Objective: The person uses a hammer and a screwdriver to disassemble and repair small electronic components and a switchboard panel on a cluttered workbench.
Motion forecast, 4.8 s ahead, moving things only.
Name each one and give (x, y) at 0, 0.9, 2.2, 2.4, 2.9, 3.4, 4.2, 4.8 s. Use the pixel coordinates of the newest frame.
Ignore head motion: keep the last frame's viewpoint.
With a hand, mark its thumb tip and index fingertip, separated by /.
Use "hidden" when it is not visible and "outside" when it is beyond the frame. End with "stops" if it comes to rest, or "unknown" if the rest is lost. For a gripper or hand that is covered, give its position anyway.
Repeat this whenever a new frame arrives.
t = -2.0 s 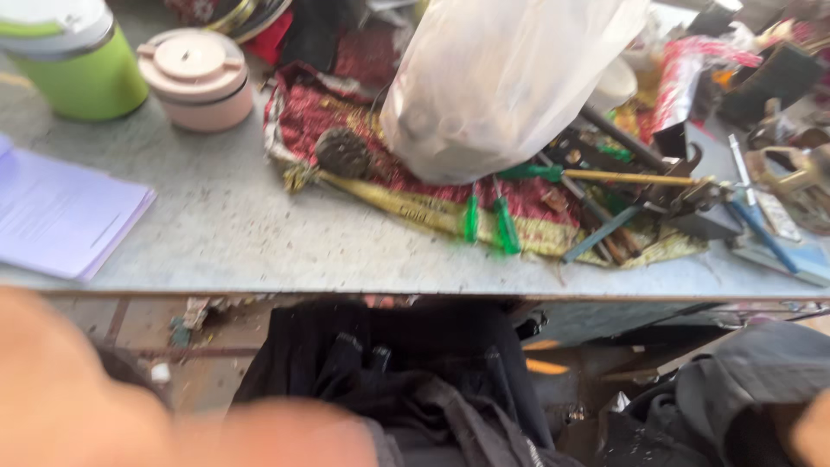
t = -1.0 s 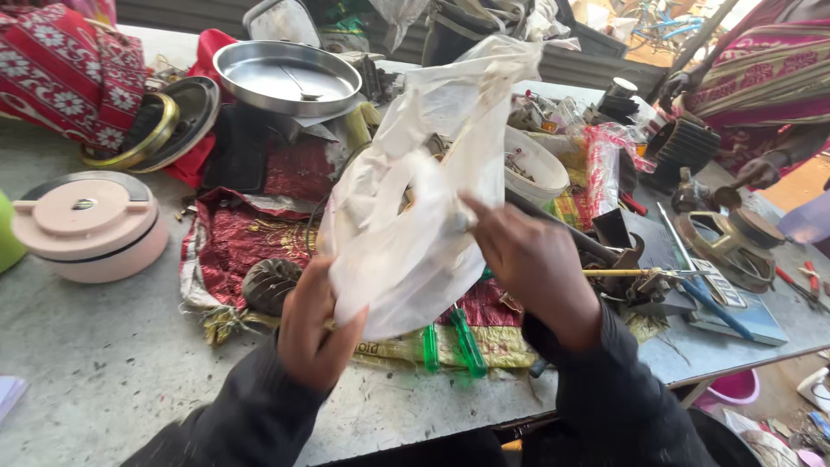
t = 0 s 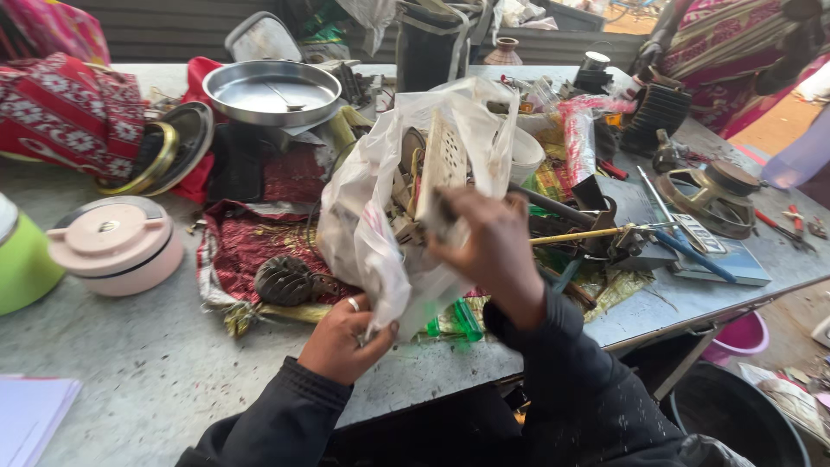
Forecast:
translucent plastic bag of parts: (415, 201) (416, 183) (416, 183) (416, 183) (416, 183) (416, 183) (412, 180) (403, 178)
white switchboard panel with wires: (444, 175) (390, 244) (269, 263) (270, 261) (267, 260) (279, 250) (280, 257) (280, 257)
pink round lidded container: (117, 244) (117, 244) (40, 273) (4, 289) outside outside stops
green container with white lid: (22, 257) (22, 257) (22, 257) outside outside outside stops
left hand: (395, 331)/(392, 326) (256, 341)/(263, 332) (109, 299)/(38, 243) (33, 299)/outside outside (26, 388)/outside (251, 281)/(226, 252) (219, 313)/(222, 274)
right hand: (427, 240)/(438, 194) (411, 356)/(442, 305) (299, 330)/(271, 282) (301, 327)/(272, 281) (299, 323)/(270, 279) (305, 318)/(281, 270) (315, 329)/(315, 249) (334, 279)/(324, 251)

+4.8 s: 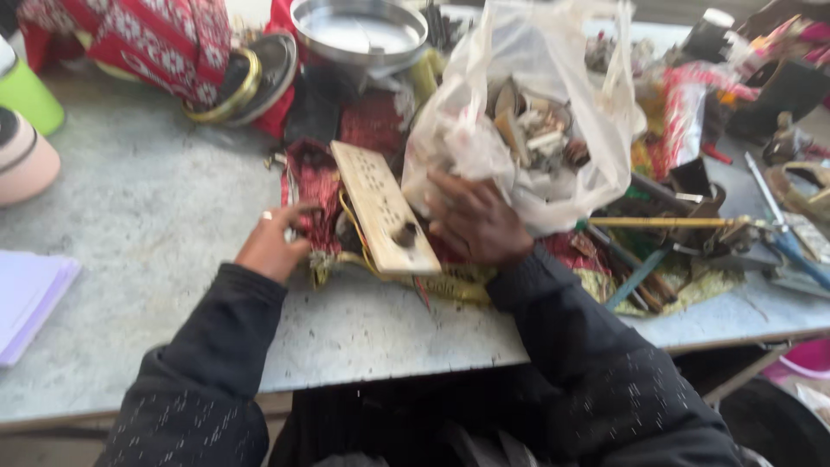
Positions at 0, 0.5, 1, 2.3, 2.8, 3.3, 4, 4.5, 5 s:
translucent plastic bag of parts: (525, 130) (536, 102) (534, 112) (535, 108) (532, 123) (521, 136) (510, 117) (288, 19) (171, 137)
white switchboard panel with wires: (383, 208) (383, 208) (383, 208) (383, 208) (383, 208) (383, 208) (411, 215) (400, 176) (520, 86)
black smartphone: (315, 110) (324, 89) (308, 91) hidden hidden hidden hidden hidden hidden
left hand: (304, 238)/(311, 200) (322, 112)/(284, 110) (260, 90)/(258, 87) (295, 111)/(273, 77) (466, 217)/(447, 87) (496, 140)/(543, 95) (521, 74)/(510, 64) (381, 106)/(368, 84) (257, 96)/(239, 63)
right hand: (433, 227)/(428, 196) (430, 224)/(422, 188) (429, 223)/(421, 195) (461, 219)/(469, 192) (597, 136)/(618, 118) (549, 165)/(548, 142) (437, 247)/(447, 188) (417, 259)/(422, 202) (495, 171)/(523, 130)

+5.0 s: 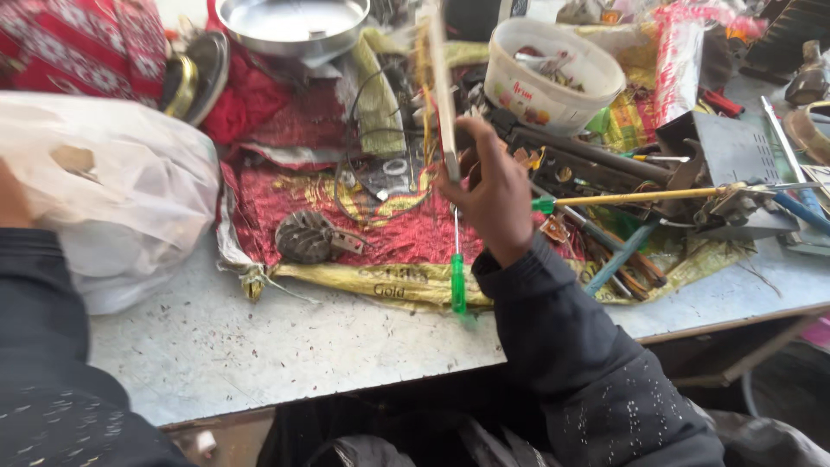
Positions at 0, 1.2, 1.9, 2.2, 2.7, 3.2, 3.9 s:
translucent plastic bag of parts: (104, 195) hidden (226, 157) stops
white switchboard panel with wires: (441, 84) (623, 96) (623, 96) (623, 96) (455, 118) (394, 141) (387, 163)
green-handled screwdriver: (458, 272) (458, 272) (458, 272) (477, 269) (510, 263) stops
left hand: (180, 138)/(155, 107) (300, 294)/(303, 281) (368, 305)/(363, 292) (471, 192)/(462, 156) (401, 118)/(387, 100) (444, 205)/(452, 180) (451, 232)/(456, 192)
right hand: (441, 171)/(461, 125) (547, 242)/(548, 223) (585, 316)/(568, 281) (568, 260)/(562, 235) (500, 272)/(503, 257) (490, 269)/(494, 249) (529, 287)/(505, 245)

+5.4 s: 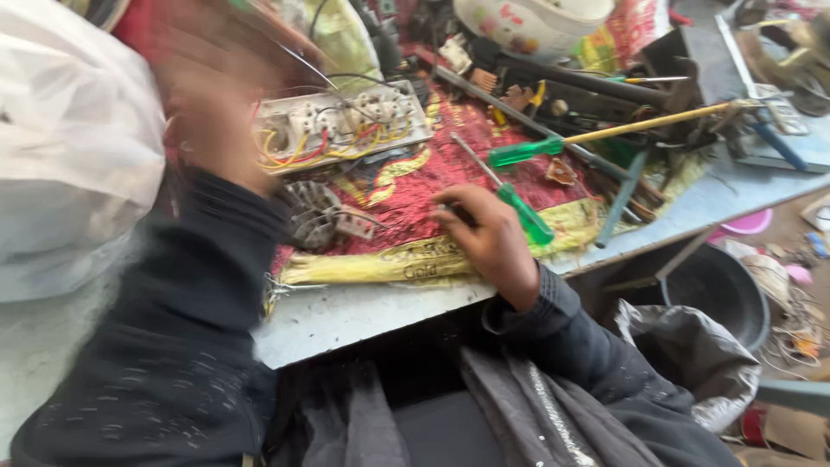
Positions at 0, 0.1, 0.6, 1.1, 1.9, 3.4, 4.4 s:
claw hammer with dark handle: (590, 84) (590, 84) (590, 84) (590, 84) (590, 84) (550, 59) (707, 116)
small round metal component: (447, 208) (456, 212) (454, 191) (452, 184) (452, 184) (452, 184) (425, 179)
green-handled screwdriver: (266, 32) (148, 19) (387, 166) (373, 147) stops
left hand: (290, 89)/(293, 81) (200, 20)/(204, 26) (358, 175)/(349, 177) (369, 193)/(335, 162) (385, 198)/(385, 171) (447, 207)/(445, 147) (427, 192)/(436, 172)
right hand: (435, 216)/(439, 196) (437, 217)/(444, 198) (449, 208)/(452, 176) (481, 223)/(486, 185) (486, 229)/(486, 207) (595, 61)/(592, 58) (631, 106)/(640, 98)

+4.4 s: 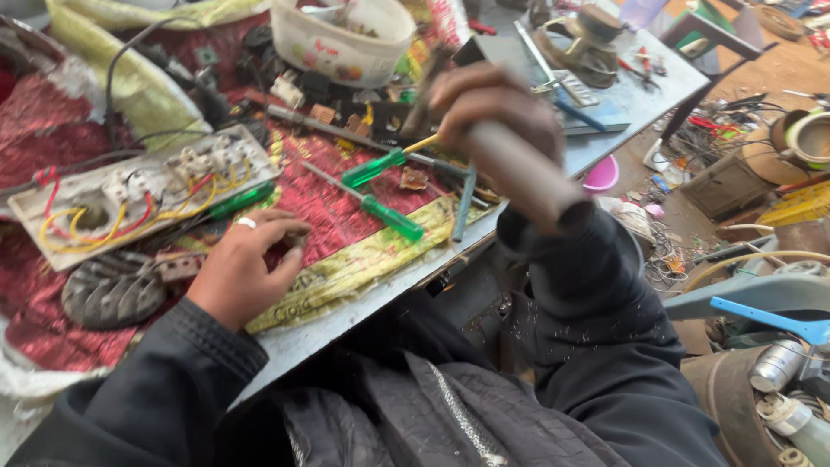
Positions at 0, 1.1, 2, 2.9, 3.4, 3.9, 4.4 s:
claw hammer with dark handle: (493, 149) (393, 272) (394, 225) (387, 224) (391, 210) (377, 237) (397, 205)
small round metal component: (293, 239) (298, 251) (306, 255) (306, 258) (297, 259) (315, 259) (310, 261)
left hand: (299, 251)/(303, 229) (305, 267)/(299, 235) (317, 272)/(305, 248) (316, 275)/(301, 254) (312, 277)/(294, 245) (317, 284)/(297, 223) (326, 289)/(283, 202)
right hand: (446, 143)/(448, 137) (425, 314)/(407, 253) (422, 283)/(407, 231) (405, 288)/(382, 239) (425, 276)/(412, 219) (420, 293)/(402, 240) (447, 278)/(432, 222)

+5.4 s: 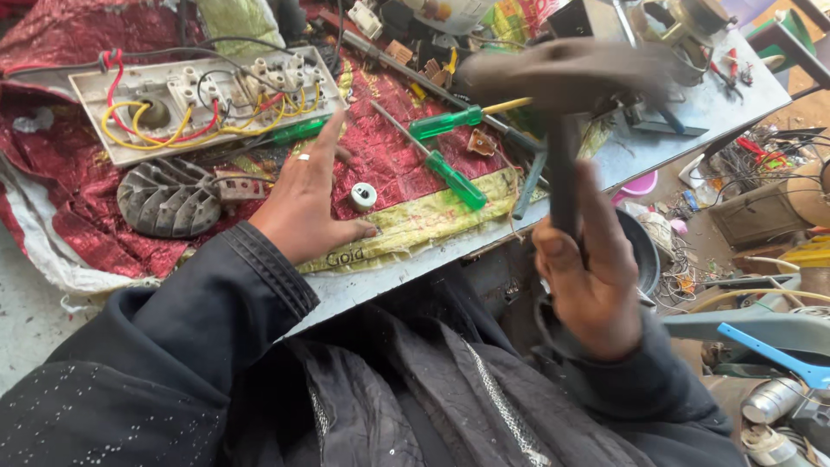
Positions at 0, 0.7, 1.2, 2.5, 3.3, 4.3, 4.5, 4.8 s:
claw hammer with dark handle: (564, 136) (424, 204) (434, 179) (461, 146) (435, 130) (435, 138) stops
small round metal component: (363, 196) (363, 196) (363, 196) (376, 183) (335, 181) (329, 189) (336, 200) (326, 193)
green-handled screwdriver: (438, 165) (438, 165) (438, 165) (438, 165) (438, 165) (416, 227) (392, 212) (387, 207)
left hand: (373, 234)/(337, 112) (374, 235)/(327, 101) (374, 236)/(356, 135) (380, 193)/(383, 171) (332, 159)/(349, 169) (367, 185)/(374, 182) (373, 196)/(385, 195) (364, 180)/(375, 177)
right hand: (517, 242)/(514, 187) (473, 266)/(456, 206) (459, 238)/(446, 179) (562, 198)/(565, 169) (495, 193)/(494, 167) (427, 251)/(416, 214) (419, 235)/(398, 203) (402, 241)/(393, 199)

